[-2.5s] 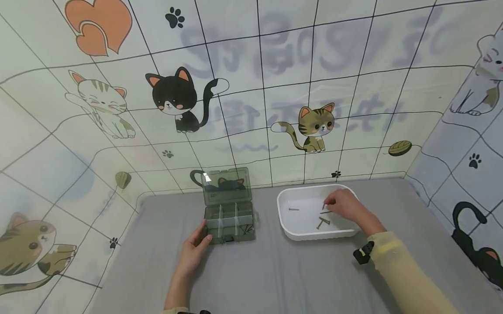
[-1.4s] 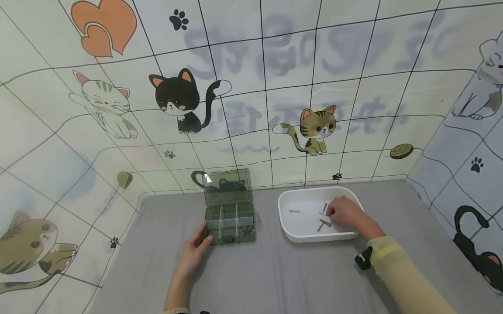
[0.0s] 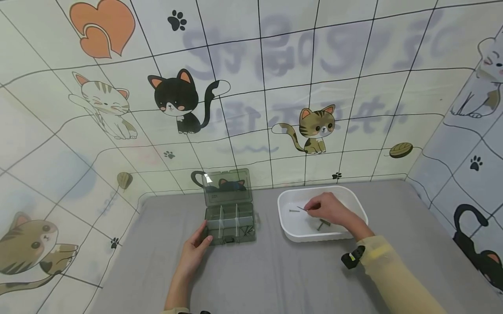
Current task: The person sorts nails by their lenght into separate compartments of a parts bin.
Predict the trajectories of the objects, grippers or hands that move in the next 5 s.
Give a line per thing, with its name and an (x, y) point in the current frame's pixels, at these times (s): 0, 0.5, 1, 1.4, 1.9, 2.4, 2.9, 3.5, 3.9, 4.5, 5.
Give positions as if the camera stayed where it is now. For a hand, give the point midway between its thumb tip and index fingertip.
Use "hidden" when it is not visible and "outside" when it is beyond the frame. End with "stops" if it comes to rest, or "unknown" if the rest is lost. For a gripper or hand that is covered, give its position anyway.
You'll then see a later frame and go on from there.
long thin dark nail: (303, 208) (285, 207) (263, 212) (252, 215) (245, 220) hidden hidden hidden hidden hidden hidden
right hand: (310, 212) (293, 211) (273, 215) (260, 218) (253, 220) (260, 214) (282, 204) (301, 203) (312, 205) (329, 218) (332, 221)

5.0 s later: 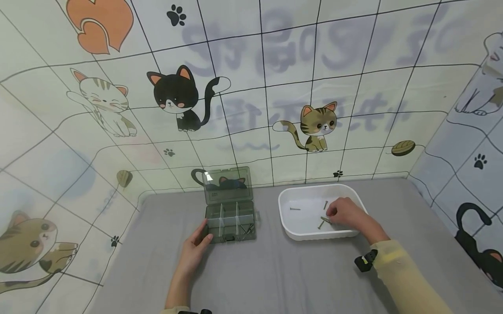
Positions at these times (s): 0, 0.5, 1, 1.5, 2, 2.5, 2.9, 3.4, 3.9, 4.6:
short brass-colored nail: (325, 219) (325, 218) (319, 211) (309, 208) (292, 209) (273, 208) (255, 210) (237, 213) (226, 219) hidden
right hand: (333, 220) (332, 220) (325, 215) (315, 211) (299, 212) (278, 210) (261, 211) (243, 214) (233, 220) (241, 217)

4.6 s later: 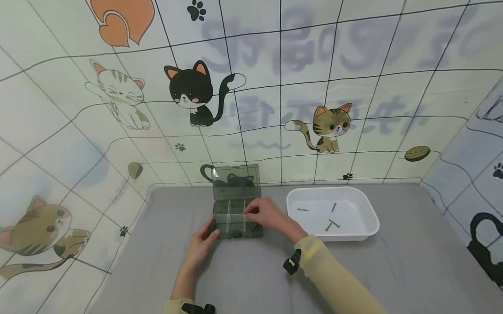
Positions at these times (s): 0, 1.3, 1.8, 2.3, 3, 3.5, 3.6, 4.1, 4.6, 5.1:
short gray nail: (333, 208) (333, 208) (333, 208) (333, 208) (333, 212) (330, 211) (330, 211) (325, 208) (309, 208) (291, 208)
right hand: (250, 215) (304, 206) (327, 203) (339, 203) (338, 212) (335, 211) (335, 211) (330, 210) (315, 209) (296, 209)

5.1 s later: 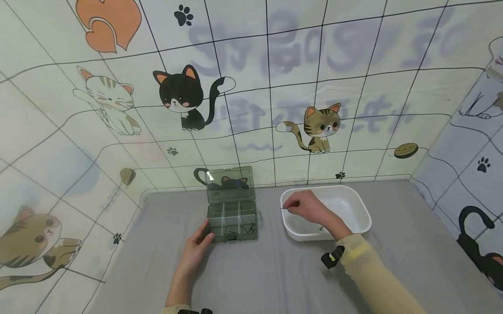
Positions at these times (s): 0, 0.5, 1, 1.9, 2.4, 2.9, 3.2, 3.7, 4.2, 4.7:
short gray nail: (284, 208) (266, 210) (250, 215) (230, 219) hidden hidden hidden hidden hidden hidden
right hand: (289, 209) (272, 211) (257, 218) (237, 221) (240, 217) (255, 213) (268, 210) (287, 204) (298, 205) (300, 210)

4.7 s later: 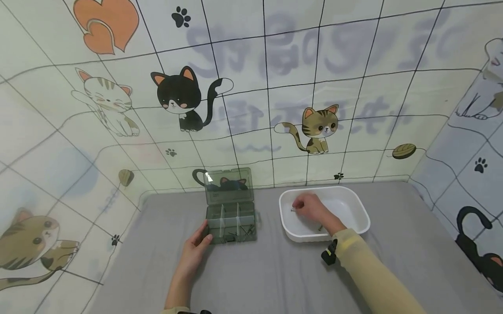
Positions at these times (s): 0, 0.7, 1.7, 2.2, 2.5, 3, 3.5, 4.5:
short silver nail: (294, 210) (294, 210) (284, 204) (268, 205) (257, 208) (244, 212) (230, 218) hidden
right hand: (299, 210) (298, 211) (289, 205) (273, 206) (263, 208) (251, 214) (237, 220) (250, 215)

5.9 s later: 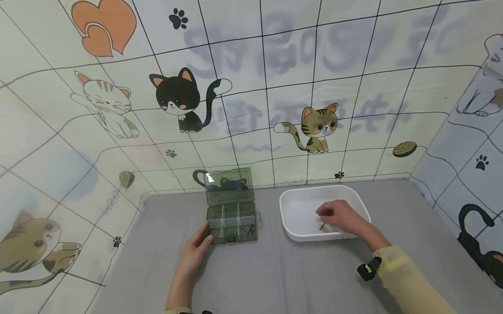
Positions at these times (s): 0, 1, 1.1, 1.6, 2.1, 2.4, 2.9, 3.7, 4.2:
short brass-colored nail: hidden (326, 221) (326, 221) (322, 219) (313, 214) (305, 211) (289, 209) (256, 212) (239, 218)
right hand: (321, 218) (333, 224) (333, 224) (328, 222) (318, 216) (311, 213) (295, 211) (262, 213) (244, 220)

